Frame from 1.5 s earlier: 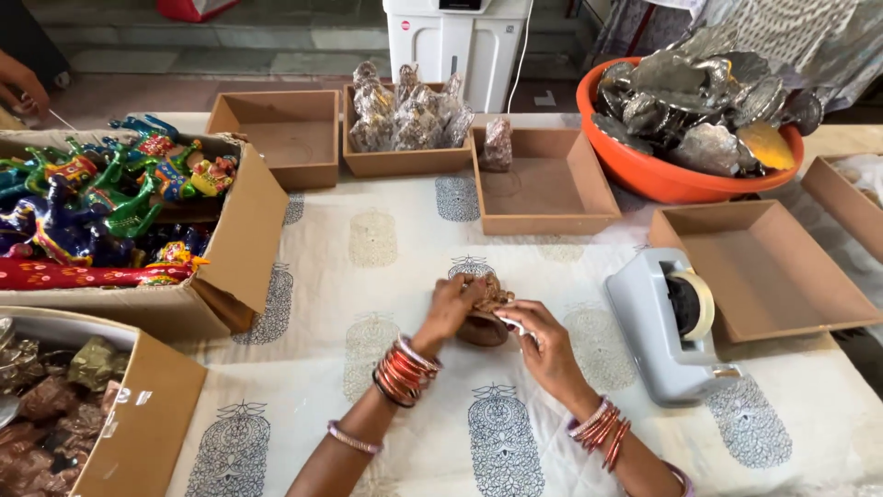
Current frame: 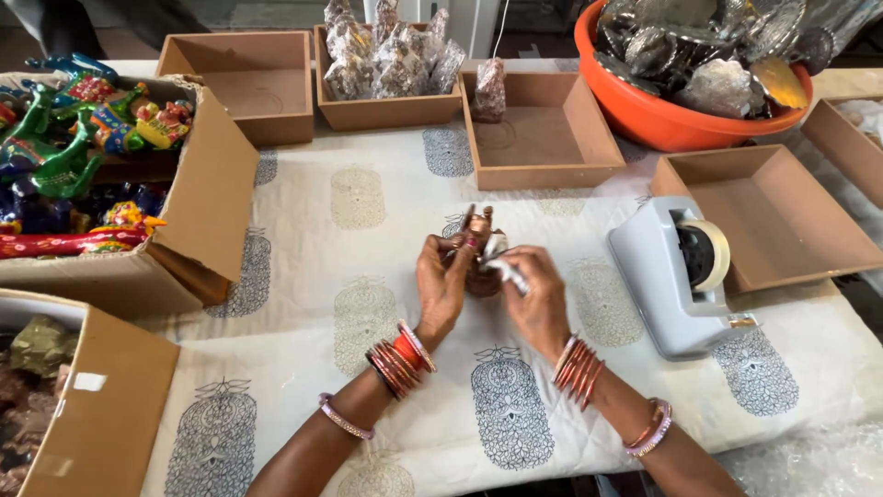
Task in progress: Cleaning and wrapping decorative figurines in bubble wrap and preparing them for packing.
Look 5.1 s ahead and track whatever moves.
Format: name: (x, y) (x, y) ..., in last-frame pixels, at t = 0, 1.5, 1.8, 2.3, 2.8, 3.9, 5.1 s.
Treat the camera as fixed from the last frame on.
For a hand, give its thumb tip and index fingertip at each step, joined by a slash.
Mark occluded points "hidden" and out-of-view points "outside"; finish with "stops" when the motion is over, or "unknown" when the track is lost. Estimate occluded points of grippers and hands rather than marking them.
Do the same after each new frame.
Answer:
copper deity figurine: (479, 253) (463, 235) (463, 234) (465, 230) (461, 233) (465, 235) (473, 234)
white wiping cloth: (504, 265) (493, 239) (491, 249) (477, 257) (489, 248) (509, 243) (491, 248)
left hand: (470, 247)/(463, 250) (442, 222)/(434, 232) (445, 223)/(438, 231) (444, 226)/(436, 234) (443, 224)/(435, 232) (444, 224)/(433, 233) (472, 237)/(456, 238)
right hand: (508, 273)/(507, 261) (507, 256)/(496, 238) (497, 270)/(491, 260) (494, 277)/(486, 270) (496, 268)/(491, 262) (507, 257)/(502, 250) (499, 263)/(494, 249)

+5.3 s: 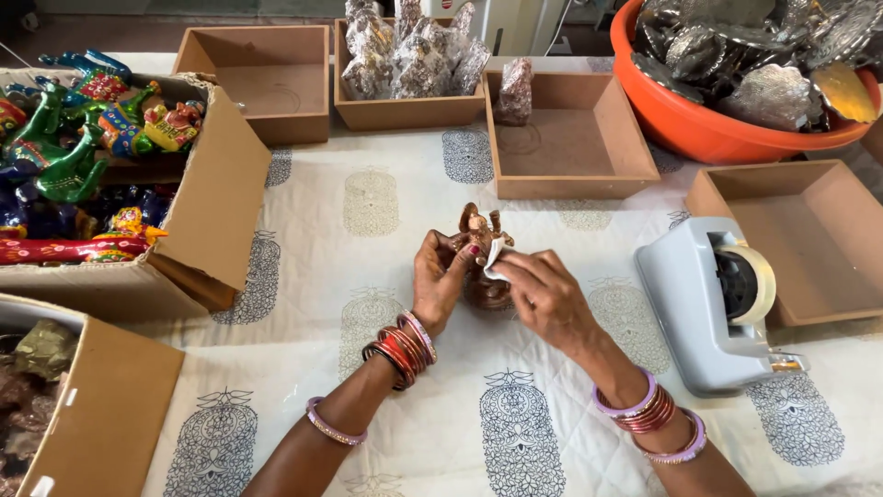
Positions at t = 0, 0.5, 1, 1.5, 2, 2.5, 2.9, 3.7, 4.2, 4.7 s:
copper deity figurine: (480, 251) (483, 248) (479, 252) (475, 252) (475, 241) (471, 248) (472, 250) (463, 247) (466, 254) (469, 252)
white wiping cloth: (497, 260) (490, 265) (507, 250) (512, 250) (486, 266) (498, 255) (502, 263) (490, 251) (497, 266) (498, 269)
left hand: (473, 248)/(459, 250) (468, 248)/(457, 248) (462, 243)/(452, 246) (453, 237)/(441, 245) (457, 239)/(444, 248) (455, 239)/(442, 245) (454, 238)/(443, 246) (440, 244)/(434, 250) (446, 246)/(434, 250) (451, 245)/(437, 248)
right hand: (511, 282)/(497, 267) (499, 291)/(484, 276) (508, 281)/(497, 258) (517, 270)/(508, 250) (493, 299)/(478, 278) (503, 287)/(491, 268) (516, 289)/(506, 270) (518, 273)/(497, 266) (517, 286)/(497, 279) (511, 299)/(491, 290)

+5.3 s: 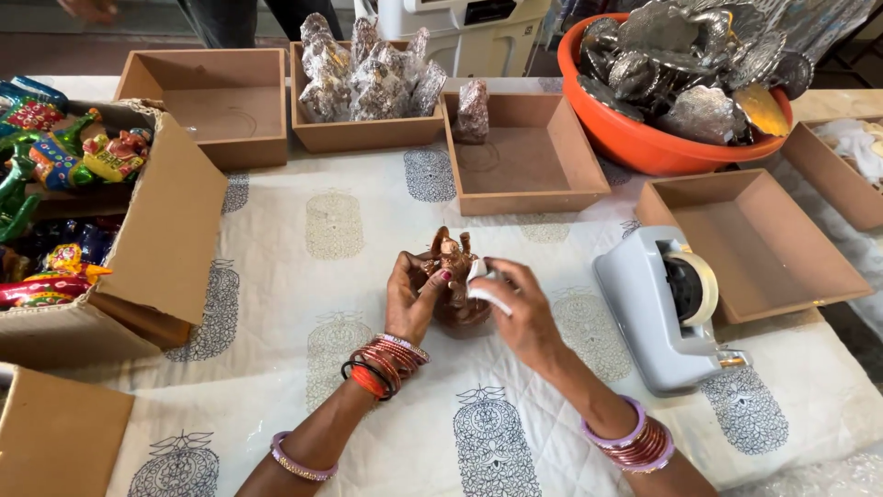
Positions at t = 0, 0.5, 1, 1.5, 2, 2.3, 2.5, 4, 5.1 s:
white wiping cloth: (483, 283) (464, 292) (464, 292) (477, 279) (488, 266) (475, 274) (481, 271) (495, 285) (498, 282)
right hand: (488, 298)/(475, 284) (482, 308)/(462, 293) (481, 298)/(470, 295) (503, 286)/(487, 280) (502, 278)/(496, 263) (487, 297)/(477, 286) (490, 290)/(486, 275) (497, 279)/(491, 272) (494, 296)/(502, 276)

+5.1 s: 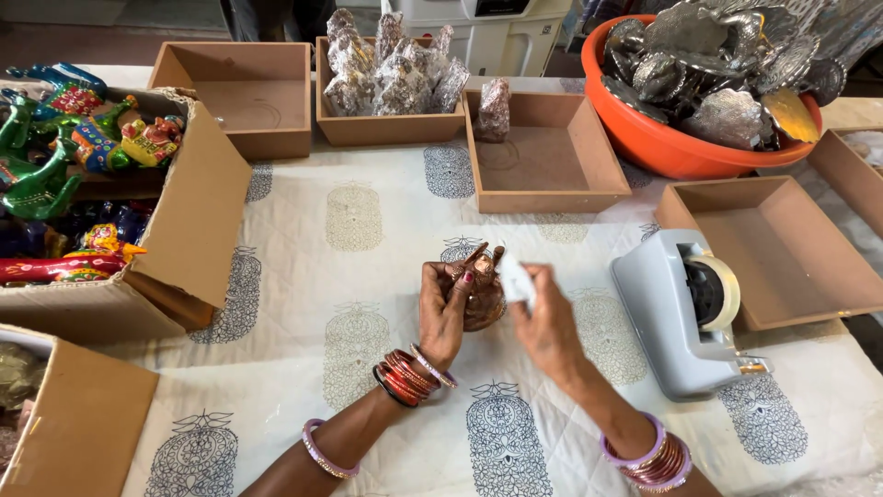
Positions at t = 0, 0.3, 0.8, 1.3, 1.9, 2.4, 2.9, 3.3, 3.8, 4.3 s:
copper deity figurine: (480, 290) (475, 276) (474, 274) (464, 269) (455, 254) (452, 260) (457, 268) (457, 270) stops
white wiping cloth: (516, 282) (486, 294) (493, 296) (502, 268) (464, 298) (478, 292) (487, 284) (491, 285) (507, 283) (509, 288)
left hand: (466, 272)/(456, 272) (465, 272)/(457, 274) (469, 273)/(472, 258) (440, 252)/(456, 254) (435, 255)/(449, 255) stops
right hand: (512, 295)/(520, 275) (500, 314)/(489, 304) (511, 318)/(494, 305) (511, 290)/(502, 274) (480, 320)/(467, 314) (495, 324)/(476, 305) (488, 302)/(491, 288) (495, 304)/(492, 285) (498, 289)/(497, 283) (497, 290)/(493, 286)

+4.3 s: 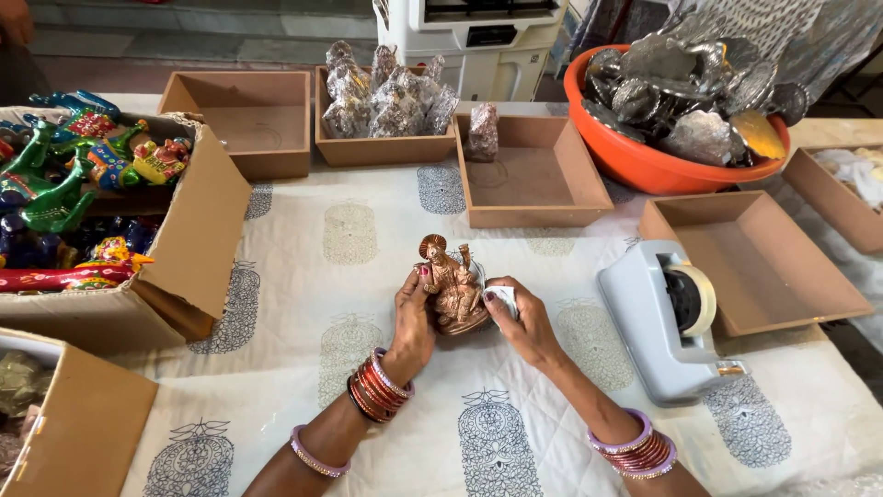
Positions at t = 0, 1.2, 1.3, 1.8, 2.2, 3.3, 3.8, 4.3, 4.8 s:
copper deity figurine: (451, 287) (458, 283) (452, 282) (457, 281) (467, 290) (457, 287) (448, 282) (450, 269) (456, 287)
white wiping cloth: (501, 298) (506, 299) (499, 311) (500, 301) (511, 298) (484, 303) (475, 300) (466, 307) (490, 295)
left hand: (427, 267)/(445, 263) (433, 270)/(448, 264) (431, 269)/(451, 262) (435, 271)/(452, 261) (444, 267)/(459, 266) (439, 269)/(445, 266) (452, 276)/(433, 254) (450, 268)/(432, 250) (447, 268)/(441, 244)
right hand: (489, 301)/(485, 297) (495, 300)/(488, 296) (492, 313)/(488, 294) (493, 302)/(487, 297) (502, 300)/(495, 299) (483, 310)/(479, 294) (478, 326)/(466, 313) (473, 335)/(456, 324) (484, 304)/(482, 298)

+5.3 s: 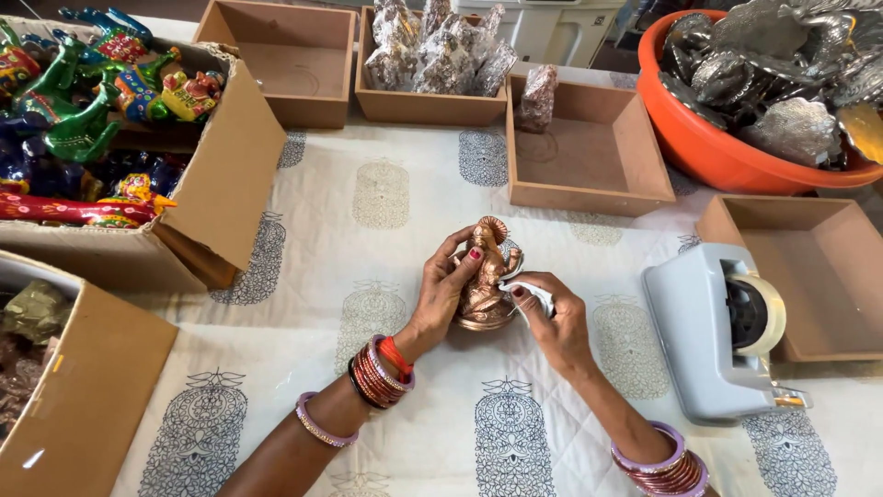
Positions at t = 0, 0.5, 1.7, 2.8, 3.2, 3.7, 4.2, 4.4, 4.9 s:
white wiping cloth: (527, 293) (522, 291) (495, 294) (532, 319) (499, 334) (505, 319) (506, 316) (492, 316) (492, 317)
left hand: (480, 253)/(482, 228) (479, 255)/(478, 229) (465, 248)/(463, 226) (524, 293)/(468, 240) (495, 279)/(480, 244) (491, 273)/(478, 238) (491, 273)/(469, 241) (488, 272)/(469, 235) (485, 268)/(464, 237)
right hand: (517, 295)/(511, 283) (515, 295)/(507, 282) (506, 330)/(489, 308) (522, 314)/(516, 304) (494, 354)/(489, 327) (513, 332)/(502, 312) (511, 332)/(502, 307) (496, 335)/(483, 326) (500, 339)/(485, 325)

